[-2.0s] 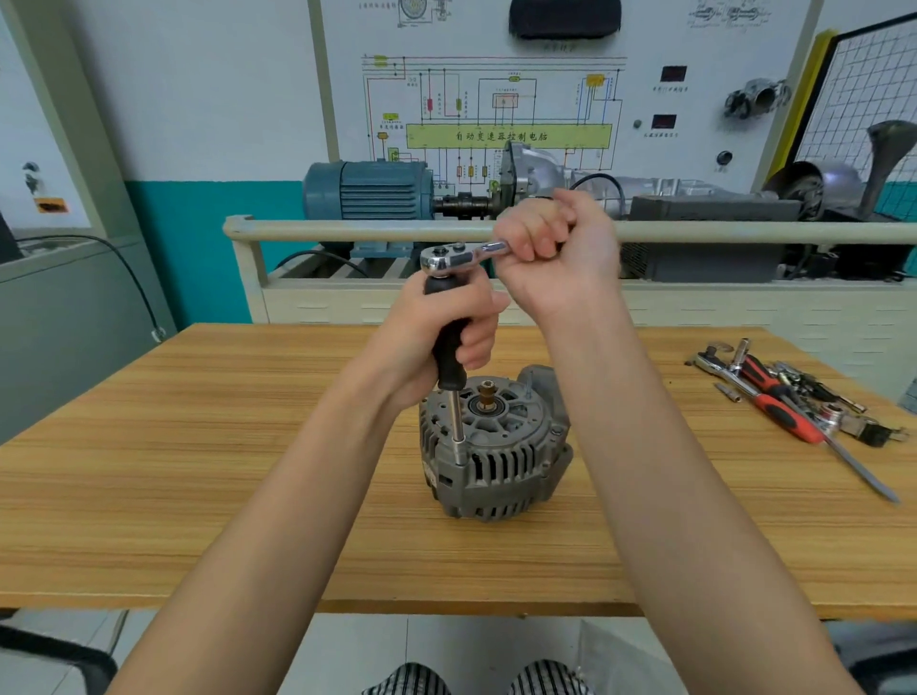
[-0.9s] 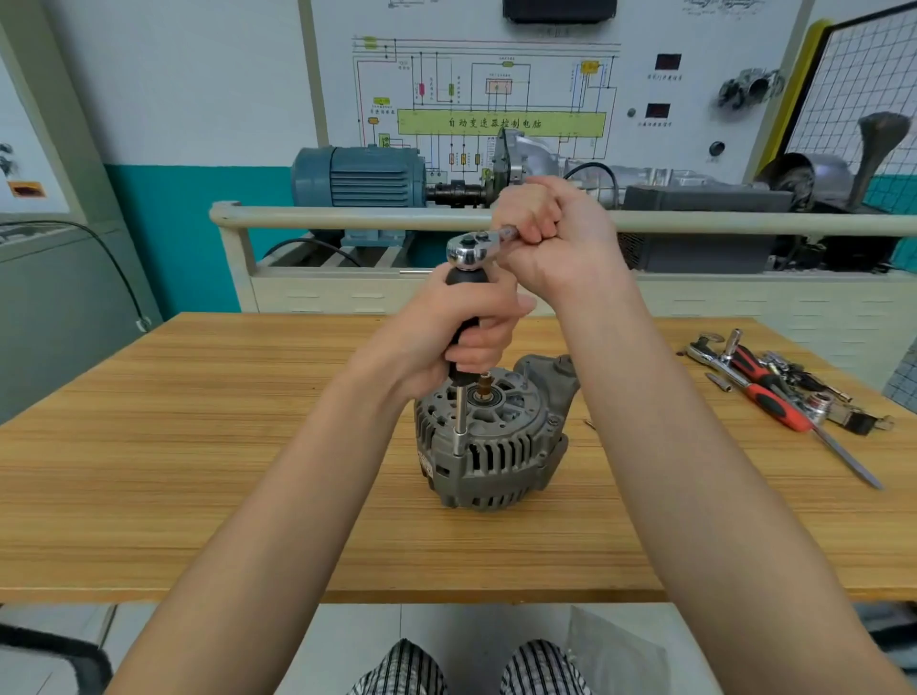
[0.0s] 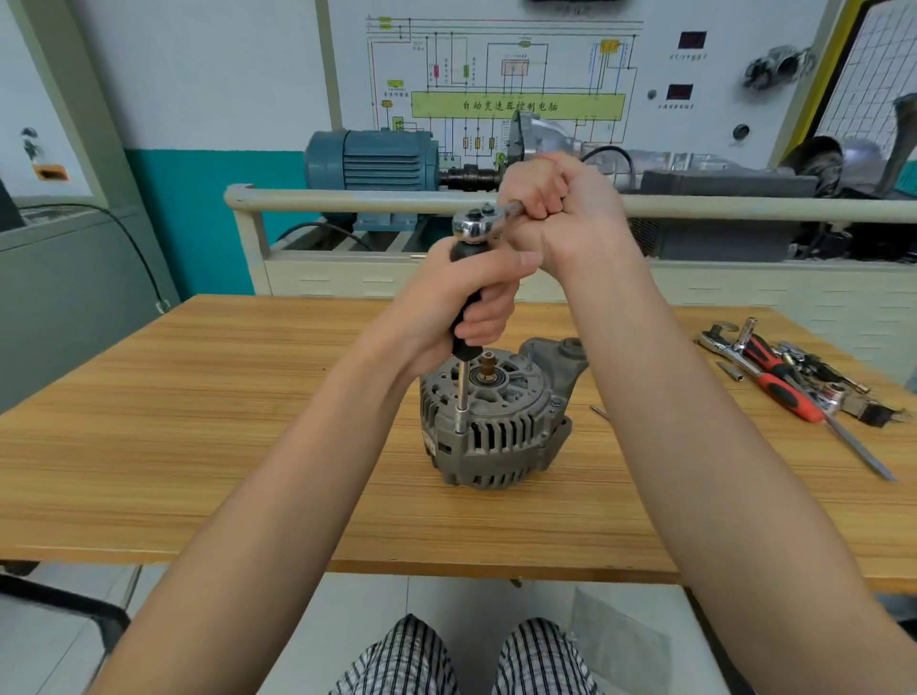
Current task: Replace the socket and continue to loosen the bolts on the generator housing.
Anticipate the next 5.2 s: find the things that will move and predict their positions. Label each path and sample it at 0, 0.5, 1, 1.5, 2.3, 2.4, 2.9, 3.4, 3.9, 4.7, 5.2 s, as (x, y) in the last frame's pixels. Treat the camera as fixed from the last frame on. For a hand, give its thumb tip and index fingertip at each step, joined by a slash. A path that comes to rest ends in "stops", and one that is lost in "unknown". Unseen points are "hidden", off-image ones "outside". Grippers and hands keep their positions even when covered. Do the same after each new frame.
red-handled ratchet wrench: (513, 209) (564, 227) (519, 213) (551, 216) (557, 216) (555, 214) (520, 214) (539, 209) (546, 219) (519, 211) (580, 229)
left hand: (534, 265)/(487, 296) (507, 262)/(475, 270) (549, 279)/(494, 295) (521, 270)/(480, 283) (500, 261)/(474, 278) (514, 270)/(475, 285) (534, 282)/(483, 298) (519, 269)/(493, 275) (523, 259)/(481, 282) (543, 280)/(494, 304) (522, 268)/(481, 279)
right hand: (539, 154)/(578, 183) (633, 154)/(625, 211) (536, 158)/(574, 182) (617, 147)/(617, 194) (620, 146)/(616, 195) (615, 147)/(619, 189) (548, 156)/(582, 186) (597, 148)/(612, 179) (599, 164)/(621, 196) (525, 161)/(572, 186) (652, 170)/(655, 220)

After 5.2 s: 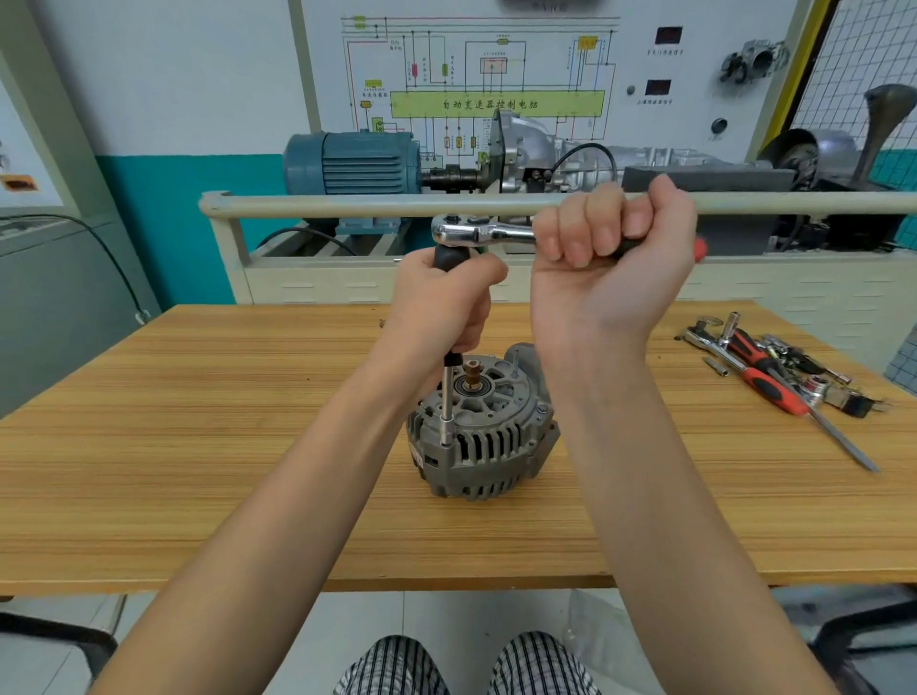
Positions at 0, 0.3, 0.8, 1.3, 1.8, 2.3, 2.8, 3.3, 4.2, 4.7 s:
red-handled ratchet wrench: (559, 238) (482, 214) (545, 244) (492, 215) (534, 236) (506, 219) (512, 218) (533, 226) (544, 232) (483, 212)
left hand: (502, 277)/(461, 291) (515, 282)/(470, 302) (484, 272)/(454, 284) (513, 271)/(455, 304) (487, 270)/(447, 288) (500, 275)/(446, 302) (492, 278)/(448, 299) (477, 263)/(440, 277) (486, 274)/(448, 288) (500, 286)/(451, 306)
right hand: (630, 176)/(634, 229) (488, 167)/(528, 184) (612, 172)/(606, 235) (519, 160)/(559, 192) (602, 153)/(604, 220) (547, 158)/(574, 190) (575, 147)/(589, 195) (592, 157)/(596, 207) (610, 151)/(605, 216) (508, 156)/(542, 198)

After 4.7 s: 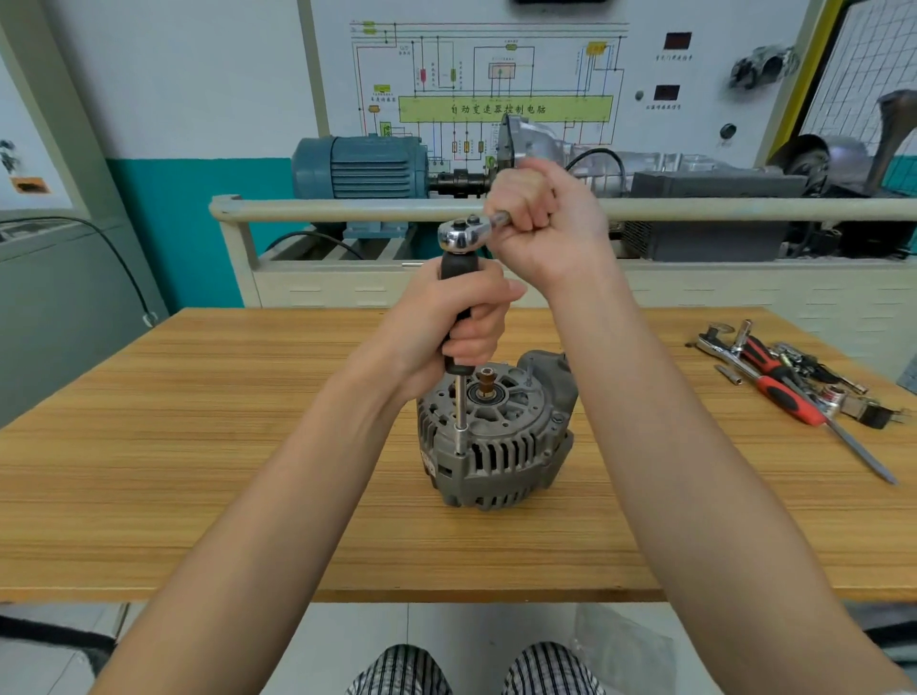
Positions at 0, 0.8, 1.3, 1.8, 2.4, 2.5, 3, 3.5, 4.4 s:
red-handled ratchet wrench: (502, 219) (509, 222) (565, 248) (512, 225) (533, 225) (526, 223) (567, 252) (503, 222) (511, 220)
left hand: (521, 295)/(471, 315) (524, 289)/(473, 319) (505, 276)/(474, 294) (523, 281)/(470, 308) (524, 288)/(478, 305) (530, 288)/(477, 309) (504, 280)/(476, 299) (517, 289)/(465, 306) (509, 287)/(463, 295)
right hand: (527, 163)/(563, 205) (544, 158)/(581, 199) (634, 166)/(625, 243) (545, 168)/(582, 202) (601, 157)/(623, 207) (572, 165)/(603, 202) (631, 169)/(609, 257) (540, 165)/(574, 205) (554, 164)/(583, 200)

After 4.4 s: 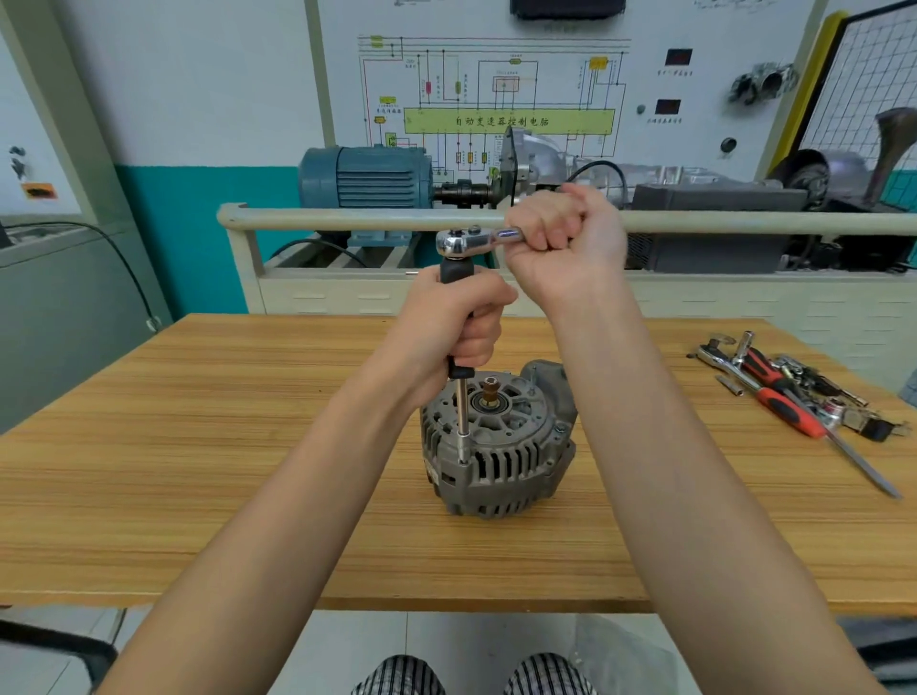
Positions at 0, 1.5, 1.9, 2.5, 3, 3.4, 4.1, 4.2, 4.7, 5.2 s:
red-handled ratchet wrench: (516, 234) (524, 233) (586, 263) (520, 235) (565, 242) (525, 239) (514, 231) (512, 232) (582, 259) (517, 232)
left hand: (514, 299)/(469, 306) (537, 298)/(498, 319) (519, 290)/(486, 311) (535, 292)/(479, 312) (526, 293)/(481, 305) (538, 312)/(480, 327) (533, 315)/(482, 329) (542, 317)/(489, 335) (524, 293)/(498, 313) (527, 288)/(475, 315)
right hand: (558, 179)/(587, 215) (550, 183)/(590, 221) (661, 190)/(660, 262) (566, 175)/(601, 220) (635, 170)/(643, 230) (567, 175)/(607, 217) (547, 173)/(588, 212) (533, 173)/(577, 214) (651, 182)/(628, 268) (554, 168)/(592, 209)

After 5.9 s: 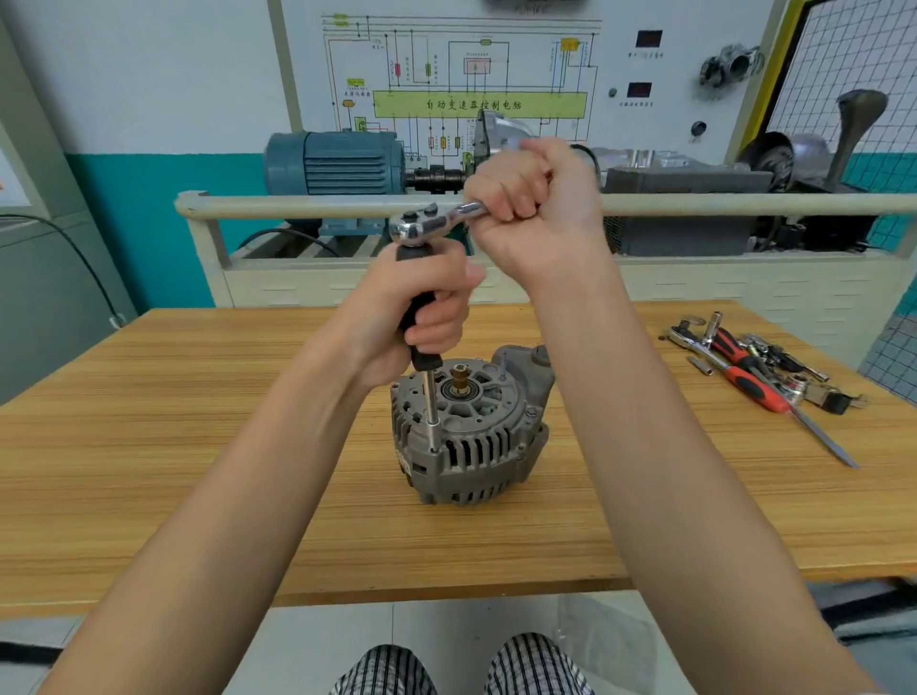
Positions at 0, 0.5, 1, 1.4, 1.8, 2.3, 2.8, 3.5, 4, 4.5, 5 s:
red-handled ratchet wrench: (477, 208) (532, 235) (468, 213) (532, 237) (471, 211) (540, 235) (475, 210) (477, 213) (521, 231) (472, 215) (510, 214)
left hand: (489, 288)/(436, 301) (473, 268)/(438, 279) (495, 285)/(431, 307) (473, 263)/(442, 280) (499, 288)/(441, 304) (476, 269)/(442, 281) (491, 271)/(440, 297) (498, 286)/(446, 312) (468, 267)/(433, 294) (483, 275)/(432, 297) (479, 278)/(438, 297)
right hand: (513, 148)/(549, 182) (602, 154)/(594, 226) (498, 146)/(540, 194) (601, 153)/(586, 227) (498, 147)/(533, 192) (611, 155)/(609, 220) (500, 150)/(542, 190) (514, 143)/(554, 184) (590, 141)/(584, 218) (507, 156)/(542, 196) (576, 137)/(589, 201)

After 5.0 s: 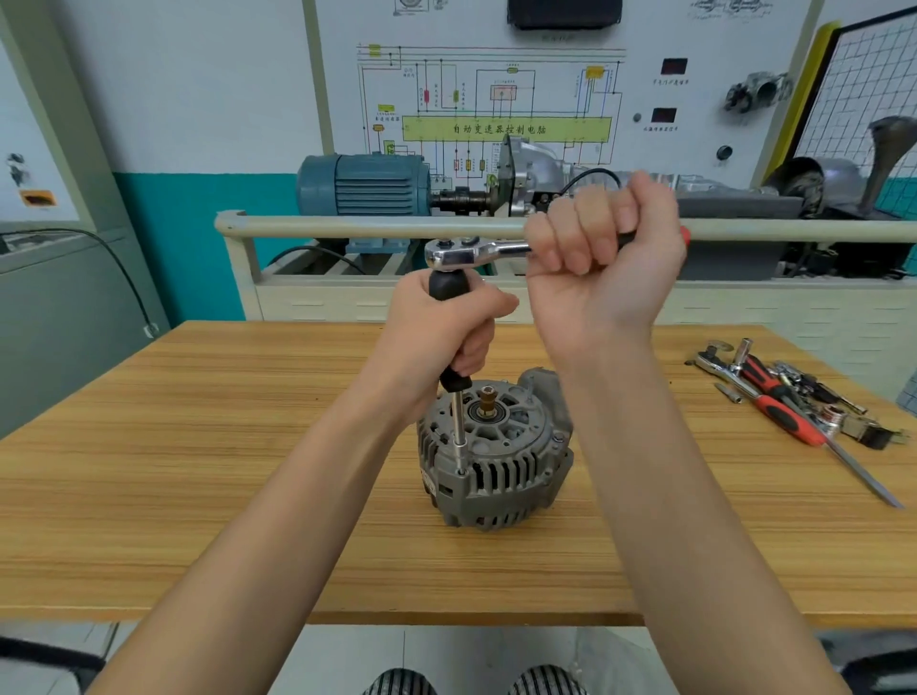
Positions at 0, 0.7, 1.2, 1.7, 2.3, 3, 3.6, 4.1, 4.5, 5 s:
red-handled ratchet wrench: (547, 245) (571, 270) (502, 240) (569, 254) (556, 255) (519, 242) (512, 242) (595, 279) (515, 241) (571, 267)
left hand: (514, 305)/(475, 324) (501, 301)/(470, 316) (521, 308)/(473, 329) (509, 305)/(473, 316) (495, 295)/(467, 309) (515, 295)/(467, 312) (544, 325)/(489, 336) (521, 296)/(487, 319) (542, 311)/(484, 329) (502, 298)/(473, 311)
right hand: (614, 172)/(628, 236) (648, 190)/(628, 279) (537, 178)/(574, 224) (641, 173)/(640, 247) (618, 183)/(622, 245) (559, 184)/(591, 221) (526, 187)/(575, 213) (669, 202)/(645, 285) (545, 187)/(589, 227) (642, 187)/(625, 277)

